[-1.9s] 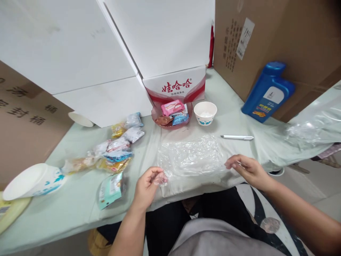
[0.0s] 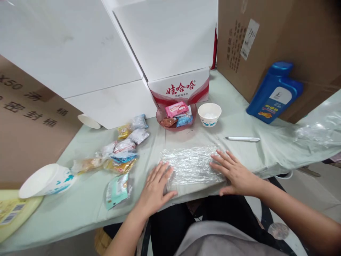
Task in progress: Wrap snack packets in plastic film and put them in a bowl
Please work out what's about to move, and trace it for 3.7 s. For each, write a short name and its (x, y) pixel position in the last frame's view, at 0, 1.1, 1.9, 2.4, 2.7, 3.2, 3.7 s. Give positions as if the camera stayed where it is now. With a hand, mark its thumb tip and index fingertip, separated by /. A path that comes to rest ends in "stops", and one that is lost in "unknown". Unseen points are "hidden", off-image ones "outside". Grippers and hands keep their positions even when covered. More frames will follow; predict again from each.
clear plastic film sheet: (192, 166) (190, 165) (207, 170) (197, 160) (192, 159) (183, 158) (193, 156)
left hand: (174, 188)/(173, 169) (171, 167)/(167, 156) (194, 169)/(194, 160) (194, 185)/(197, 176) (192, 182)/(196, 177) (188, 179)/(193, 175) (189, 180)/(193, 177)
right hand: (218, 188)/(211, 165) (209, 164)/(208, 151) (235, 195)/(226, 194) (198, 156)/(193, 153) (183, 151)/(180, 147) (172, 149)/(172, 148) (184, 141)/(184, 142)

